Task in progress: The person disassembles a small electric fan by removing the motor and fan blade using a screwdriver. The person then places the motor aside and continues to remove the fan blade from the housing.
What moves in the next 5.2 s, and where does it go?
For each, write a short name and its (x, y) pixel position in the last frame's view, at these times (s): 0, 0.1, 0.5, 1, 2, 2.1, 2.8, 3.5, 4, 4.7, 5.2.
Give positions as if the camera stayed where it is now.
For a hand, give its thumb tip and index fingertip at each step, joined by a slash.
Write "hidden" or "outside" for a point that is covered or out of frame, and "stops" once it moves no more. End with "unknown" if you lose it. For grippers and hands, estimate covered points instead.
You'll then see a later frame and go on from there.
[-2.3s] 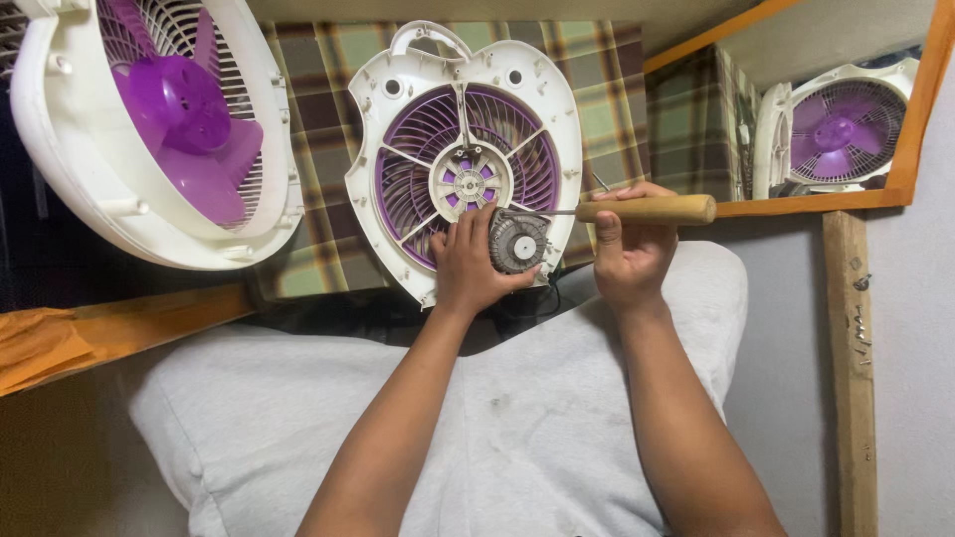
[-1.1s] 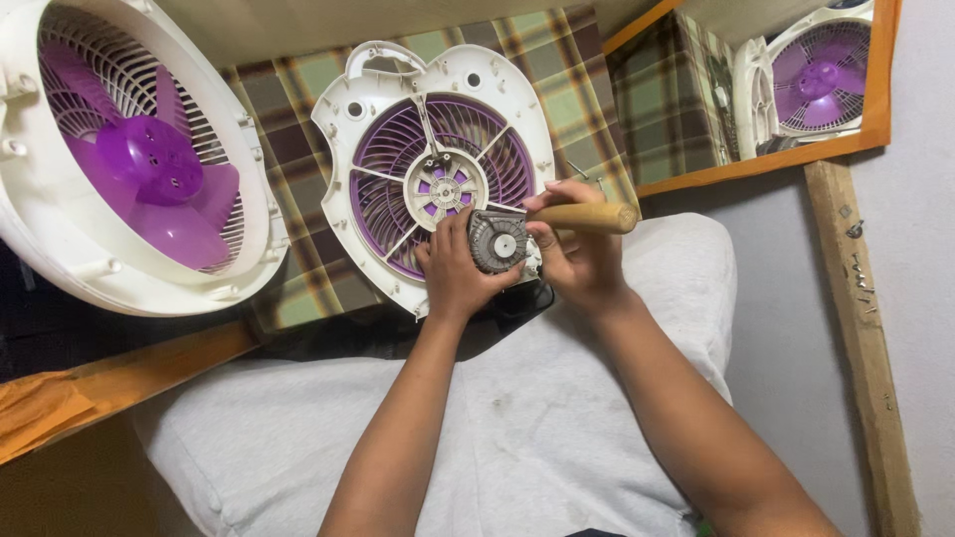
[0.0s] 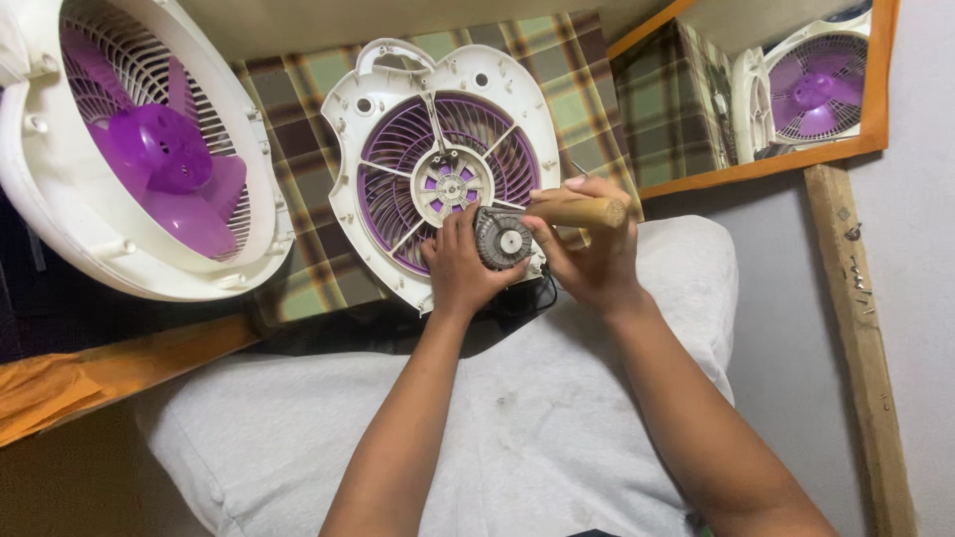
wooden-handled screwdriver: (564, 212) (571, 206) (573, 209) (582, 189) (547, 219) (544, 222) (558, 240) (572, 216) (563, 208) (663, 183) (669, 173)
left hand: (529, 268)/(476, 203) (529, 268)/(475, 202) (531, 267)/(477, 204) (534, 270)/(474, 199) (509, 221)/(506, 210) (508, 222)/(507, 212) (531, 258)/(478, 202) (531, 260)/(479, 203) (530, 262)/(478, 204) (510, 290)/(452, 204) (509, 216)/(450, 187)
right hand: (527, 221)/(566, 200) (532, 214)/(567, 188) (533, 222)/(545, 198) (537, 204)/(566, 180) (531, 229)/(560, 199) (527, 228)/(556, 203) (552, 258)/(569, 231) (581, 231)/(615, 195) (591, 215)/(620, 189) (713, 158)/(743, 140) (729, 156)/(729, 152)

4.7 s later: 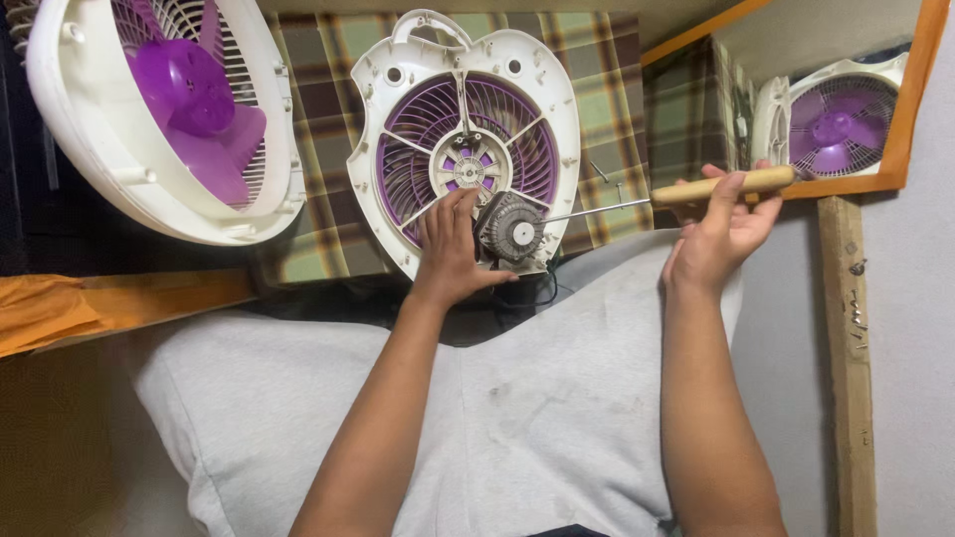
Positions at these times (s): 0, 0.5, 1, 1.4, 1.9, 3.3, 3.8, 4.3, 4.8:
grey metal fan motor: (512, 228) (512, 222) (513, 217) (514, 219) (463, 240) (431, 230) (427, 231) (427, 230) (444, 228)
wooden-handled screwdriver: (683, 194) (689, 186) (685, 185) (685, 185) (679, 188) (665, 187) (663, 185) (656, 186) (573, 225)
left hand: (516, 282)/(472, 188) (527, 207)/(471, 171) (537, 252)/(519, 179) (546, 248)/(525, 190) (437, 223)/(461, 202) (394, 204)/(439, 194) (388, 208)/(437, 193) (389, 210)/(438, 194) (403, 204)/(448, 199)
right hand: (738, 174)/(766, 162) (751, 176)/(749, 174) (750, 176)/(746, 174) (752, 177)/(746, 173) (744, 176)/(734, 175) (725, 171)/(713, 167) (725, 168)/(713, 164) (716, 166)/(709, 159) (586, 224)/(633, 188)

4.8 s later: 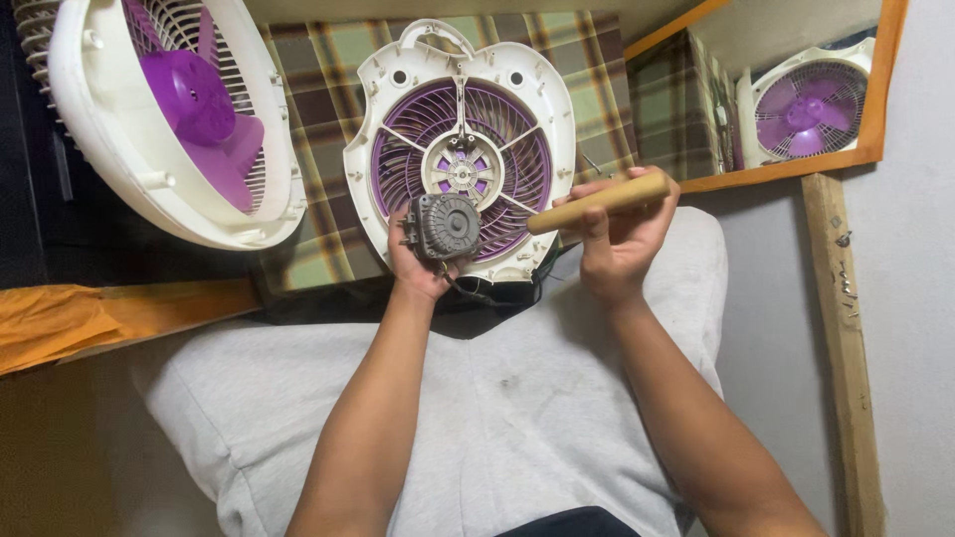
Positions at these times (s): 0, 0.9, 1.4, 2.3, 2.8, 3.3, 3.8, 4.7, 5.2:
grey metal fan motor: (445, 227) (455, 225) (456, 223) (469, 221) (451, 213) (437, 217) (435, 221) (441, 224) (442, 226)
wooden-handled screwdriver: (575, 210) (584, 203) (579, 205) (617, 189) (598, 193) (589, 191) stops
left hand: (404, 205)/(447, 198) (412, 202)/(454, 198) (412, 201)/(456, 197) (432, 199)/(460, 192) (410, 202)/(429, 191) (392, 203)/(426, 190) (391, 206)/(425, 193) (403, 205)/(419, 199) (399, 203)/(425, 197)
right hand: (588, 208)/(630, 173) (604, 200)/(644, 169) (591, 206)/(663, 166) (617, 180)/(719, 154) (610, 171)/(698, 156) (593, 185)/(683, 152) (632, 188)/(686, 162) (614, 176)/(677, 152) (608, 169)/(668, 152)

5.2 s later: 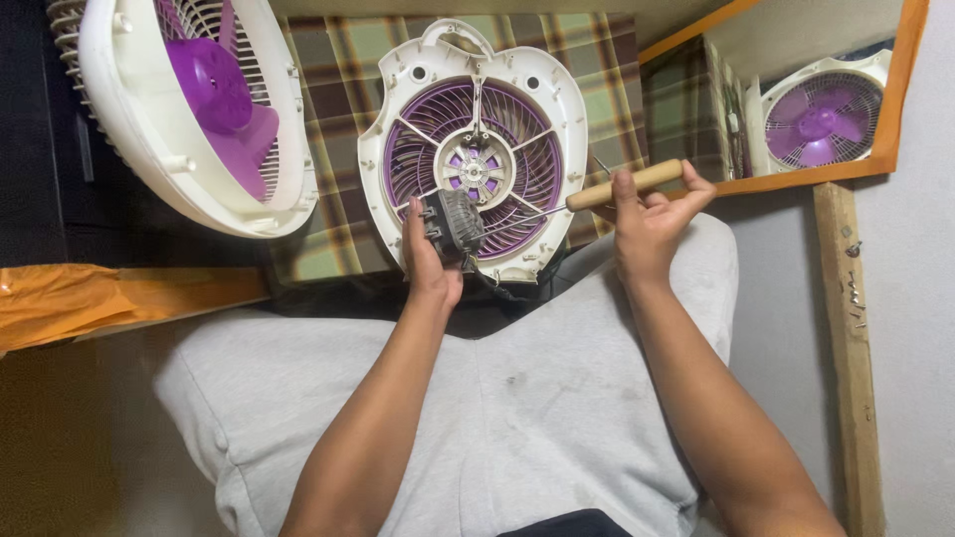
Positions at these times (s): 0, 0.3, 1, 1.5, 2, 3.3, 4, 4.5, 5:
grey metal fan motor: (452, 224) (451, 224) (451, 221) (454, 221) (436, 215) stops
wooden-handled screwdriver: (595, 194) (596, 191) (590, 196) (597, 201) (568, 236) (562, 254) stops
left hand: (411, 200)/(436, 195) (411, 199)/(436, 196) (417, 199)/(434, 194) (418, 200)/(426, 190) (398, 192)/(416, 186) (412, 191)/(418, 188) (416, 192)/(417, 184) stops
right hand: (620, 173)/(680, 158) (622, 183)/(680, 162) (617, 173)/(665, 161) (620, 185)/(661, 158) (587, 244)/(606, 234) (554, 263)/(561, 256) (553, 270)/(563, 262) stops

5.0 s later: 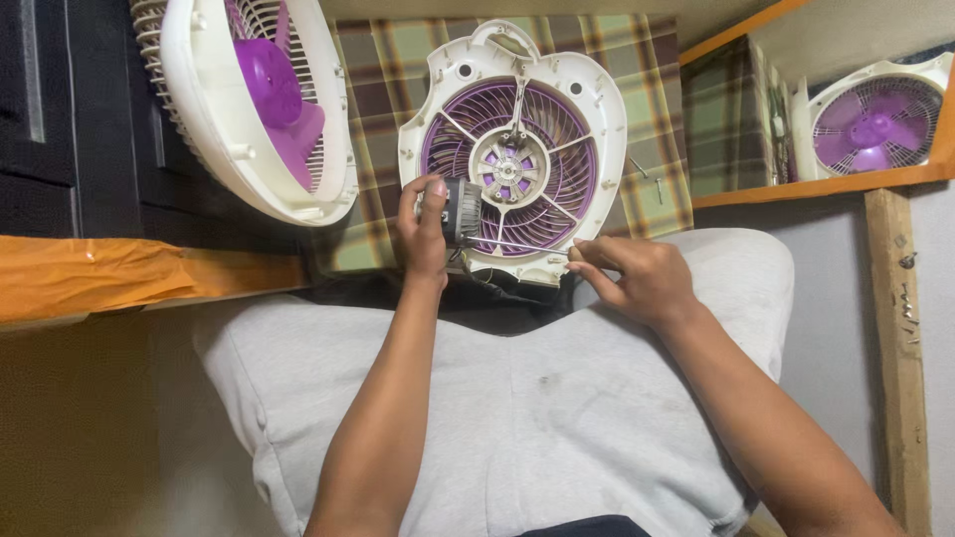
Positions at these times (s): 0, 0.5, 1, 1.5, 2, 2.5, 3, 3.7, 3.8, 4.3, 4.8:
wooden-handled screwdriver: (582, 254) (574, 258) (581, 244) (579, 252) (580, 248) (579, 255) (575, 256) (575, 264) (576, 266) (567, 273) (589, 244)
left hand: (438, 188)/(440, 179) (431, 188)/(435, 184) (432, 188)/(438, 185) (432, 186)/(438, 184) (430, 187)/(435, 183) (434, 187)/(442, 183) (433, 185)/(441, 180) (448, 181)/(465, 185) (454, 178)/(469, 187) (443, 176)/(467, 181) (443, 172)/(477, 183)
right hand: (571, 265)/(582, 255) (571, 261)/(572, 255) (572, 256)/(578, 237) (574, 263)/(573, 244) (567, 255)/(572, 242) (570, 264)/(572, 249) (566, 265)/(569, 244) (566, 270)/(570, 249) (573, 272)/(580, 254) (560, 279)/(569, 255) (586, 248)/(563, 225)

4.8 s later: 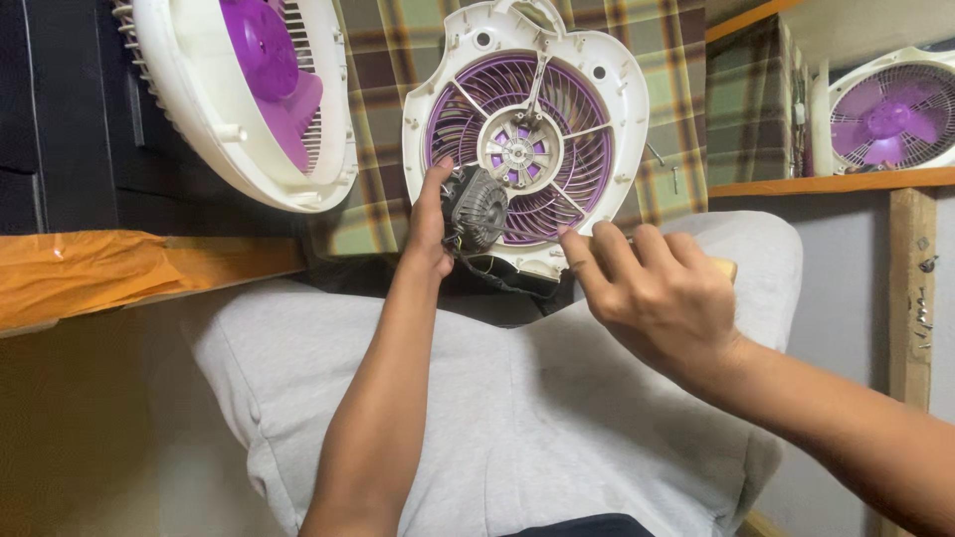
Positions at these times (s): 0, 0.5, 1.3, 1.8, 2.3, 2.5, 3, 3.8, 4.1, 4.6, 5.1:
grey metal fan motor: (475, 209) (477, 211) (475, 208) (475, 205) (472, 207) (472, 208) (470, 210) (456, 207) (454, 220) (472, 223) (497, 233)
wooden-handled screwdriver: (604, 249) (601, 255) (605, 251) (600, 243) (599, 239) (601, 246) (597, 247) (626, 258) (626, 256) (647, 262) (713, 246)
left hand: (446, 160)/(481, 172) (448, 164)/(483, 176) (440, 169)/(468, 168) (439, 166)/(467, 167) (437, 167)/(464, 167) (440, 167)/(462, 165) (435, 170)/(461, 167) (399, 176)/(460, 167) (394, 182)/(468, 166) (414, 194)/(477, 178) (441, 193)/(502, 184)
right hand: (601, 253)/(577, 227) (589, 256)/(571, 226) (598, 253)/(600, 222) (579, 258)/(610, 243) (600, 243)/(574, 225) (582, 257)/(578, 234) (588, 259)/(584, 220) (619, 260)/(630, 248) (619, 274)/(626, 244) (646, 279)/(613, 238) (678, 245)/(686, 223)

